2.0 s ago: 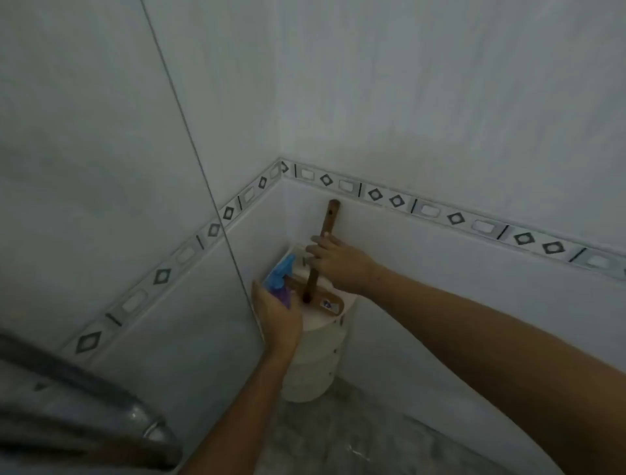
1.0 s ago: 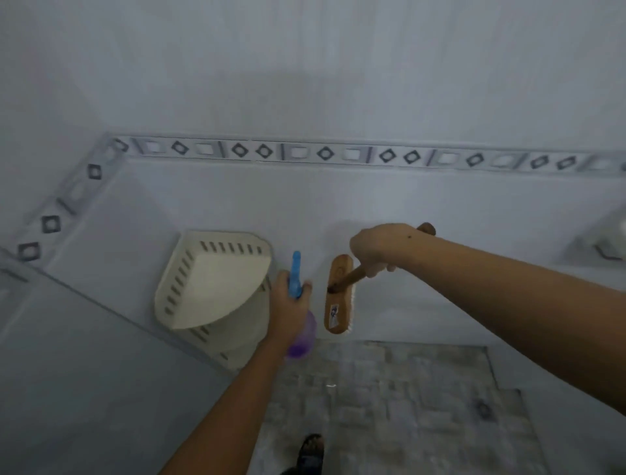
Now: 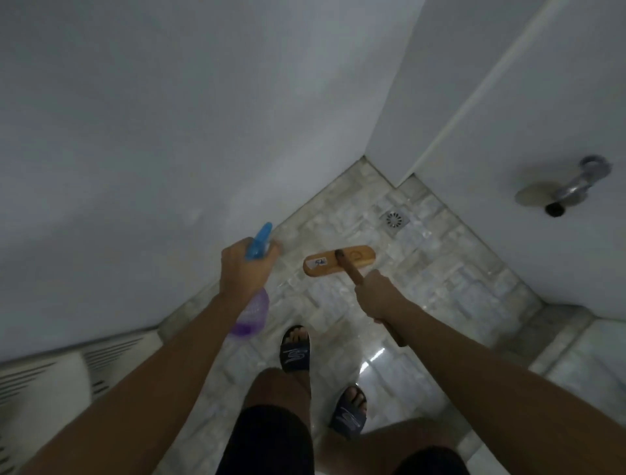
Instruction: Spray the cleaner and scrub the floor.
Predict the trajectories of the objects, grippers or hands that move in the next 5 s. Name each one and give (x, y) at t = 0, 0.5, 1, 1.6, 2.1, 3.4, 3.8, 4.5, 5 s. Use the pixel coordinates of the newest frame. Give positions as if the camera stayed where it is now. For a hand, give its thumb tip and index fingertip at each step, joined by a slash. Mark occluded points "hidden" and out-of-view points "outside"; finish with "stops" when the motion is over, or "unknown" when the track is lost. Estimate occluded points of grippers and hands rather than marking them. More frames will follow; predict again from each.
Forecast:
purple spray bottle with blue nozzle: (255, 251) (267, 250) (257, 257) (252, 262) (244, 265) (305, 248) (290, 239) (295, 244) (298, 244)
wooden scrub brush with handle: (349, 268) (319, 253) (315, 256) (304, 254) (307, 259) (356, 273) (342, 233) (334, 226) (362, 258)
left hand: (275, 242)/(259, 264) (281, 249)/(272, 257) (267, 250)/(260, 262) (259, 253)/(256, 266) (253, 257)/(251, 262) (320, 245)/(308, 255) (301, 235)/(295, 241) (302, 238)/(300, 244) (305, 240)/(302, 243)
right hand: (357, 286)/(366, 285) (326, 266)/(330, 267) (320, 265)/(325, 269) (308, 264)/(311, 261) (312, 271)/(319, 275) (357, 284)/(361, 289) (344, 244)/(346, 250) (335, 236)/(339, 240) (362, 268)/(365, 275)

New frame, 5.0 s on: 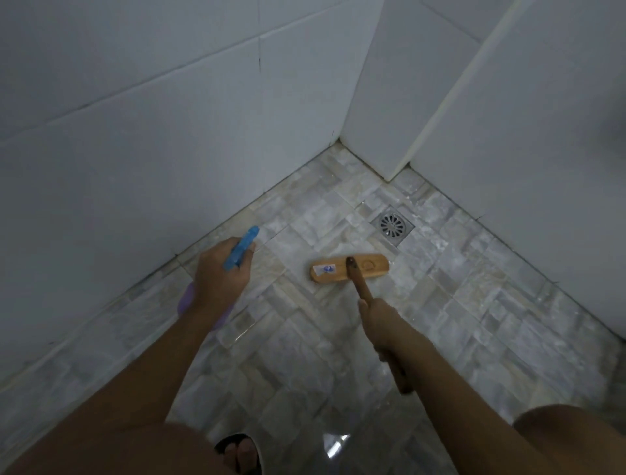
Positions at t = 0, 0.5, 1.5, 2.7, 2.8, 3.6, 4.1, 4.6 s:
purple spray bottle with blue nozzle: (236, 256) (204, 250) (154, 290) (205, 234) (229, 215) (272, 168) stops
wooden scrub brush with handle: (358, 279) (325, 281) (247, 266) (307, 221) (329, 218) (349, 174) (352, 199) (358, 205)
left hand: (250, 247)/(245, 254) (221, 236)/(219, 251) (184, 286)/(171, 296) (229, 229)/(211, 243) (251, 213)/(234, 225) (283, 161)/(276, 173) stops
right hand: (361, 297)/(365, 312) (331, 303)/(338, 312) (254, 286)/(265, 289) (311, 235)/(319, 250) (331, 232)/(339, 248) (353, 186)/(359, 197) (356, 213)/(361, 223) (364, 219)/(371, 229)

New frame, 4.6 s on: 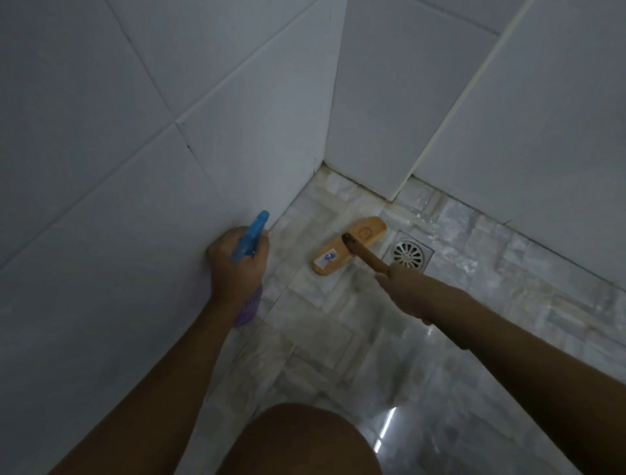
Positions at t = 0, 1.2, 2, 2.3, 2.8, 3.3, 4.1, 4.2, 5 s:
purple spray bottle with blue nozzle: (246, 245) (246, 245) (251, 241) (252, 240) (339, 256) (364, 231) (349, 211) (349, 211) (343, 212)
wooden scrub brush with handle: (363, 253) (338, 209) (329, 221) (359, 293) (441, 299) (465, 307) (469, 216) (461, 237) (449, 197)
left hand: (260, 230)/(254, 249) (259, 233)/(254, 252) (263, 233)/(255, 253) (271, 239)/(262, 245) (363, 265)/(345, 268) (389, 239)/(370, 241) (370, 206)/(356, 218) (367, 206)/(353, 219) (357, 203)/(347, 218)
right hand: (374, 273)/(385, 278) (358, 219)/(377, 228) (338, 239)/(352, 246) (359, 317)/(358, 333) (441, 307)/(424, 326) (465, 316)/(447, 336) (466, 243)/(460, 240) (459, 251)/(447, 263) (435, 216)/(420, 216)

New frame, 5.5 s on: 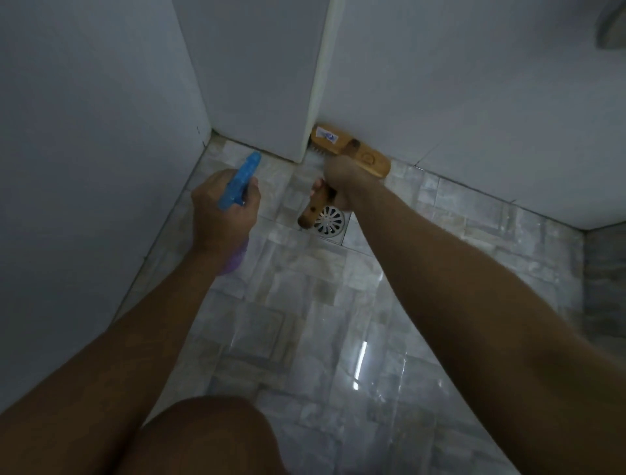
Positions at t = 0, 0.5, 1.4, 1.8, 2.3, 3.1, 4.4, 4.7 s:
purple spray bottle with blue nozzle: (235, 190) (238, 189) (242, 186) (303, 211) (352, 223) (351, 218) (291, 193) (295, 193)
wooden scrub brush with handle: (349, 152) (345, 174) (362, 180) (422, 280) (419, 271) (421, 268) (453, 188) (412, 171)
left hand: (247, 178)/(242, 195) (251, 177)/(247, 193) (257, 176)/(245, 195) (331, 210)/(302, 220) (370, 227)/(351, 232) (377, 226)/(354, 226) (313, 182)/(301, 193) (314, 183)/(304, 194)
right hand: (333, 172)/(318, 175) (336, 203)/(324, 207) (358, 204)/(352, 213) (424, 293)/(415, 313) (419, 282)/(410, 303) (419, 280)/(410, 300) (442, 219)/(434, 213) (408, 194)/(399, 203)

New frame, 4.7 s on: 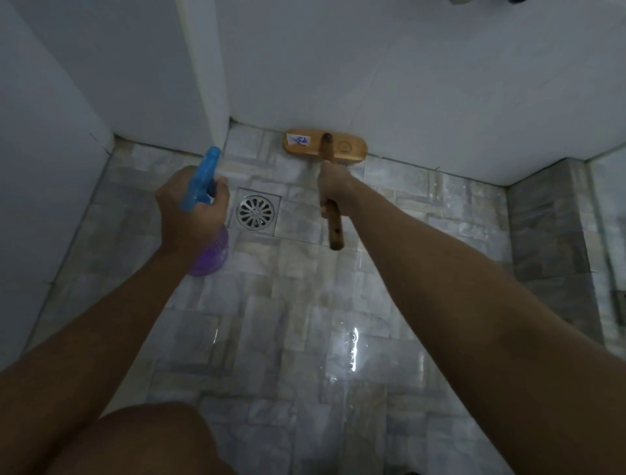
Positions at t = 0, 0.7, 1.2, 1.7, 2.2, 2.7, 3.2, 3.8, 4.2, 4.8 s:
purple spray bottle with blue nozzle: (199, 188) (209, 182) (221, 187) (249, 213) (261, 342) (245, 388) (172, 446) outside outside outside
wooden scrub brush with handle: (327, 151) (341, 173) (338, 250) (345, 282) (349, 433) (333, 410) (312, 443) outside (150, 453) (83, 459)
left hand: (218, 175)/(210, 188) (234, 171)/(219, 186) (240, 176)/(227, 194) (269, 208)/(253, 219) (291, 339)/(276, 341) (291, 395)/(255, 395) (226, 441)/(192, 452) outside outside outside
right hand: (328, 175)/(320, 184) (341, 191)/(336, 204) (338, 260)/(334, 283) (347, 296)/(344, 317) (354, 464)/outside (336, 436)/(332, 448) (317, 470)/outside outside (158, 469)/(187, 457) (94, 468)/(130, 461)

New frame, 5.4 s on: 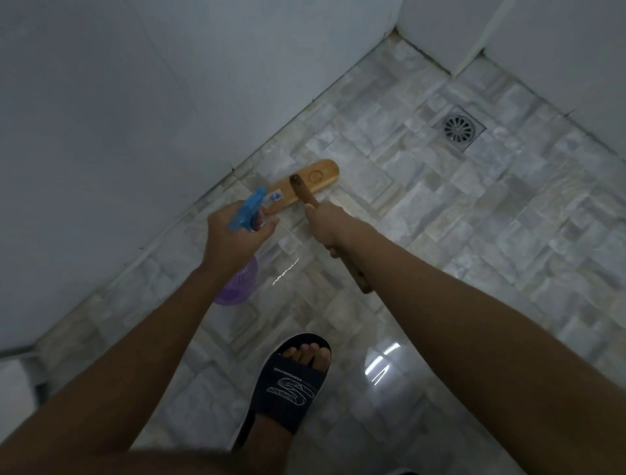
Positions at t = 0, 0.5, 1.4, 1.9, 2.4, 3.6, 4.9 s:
purple spray bottle with blue nozzle: (244, 217) (245, 205) (250, 212) (273, 224) (252, 208) (255, 194) (371, 203)
wooden scrub brush with handle: (304, 193) (359, 227) (352, 237) (408, 308) (305, 180) (344, 132) (452, 276)
left hand: (272, 219)/(259, 223) (273, 206)/(260, 213) (276, 213)/(264, 220) (295, 230)/(281, 234) (276, 212)/(266, 217) (285, 189)/(268, 203) (394, 219)/(375, 216)
right hand: (309, 201)/(314, 218) (362, 238)/(365, 258) (353, 250)/(357, 270) (413, 329)/(413, 349) (309, 188)/(311, 209) (349, 139)/(348, 162) (445, 283)/(422, 306)

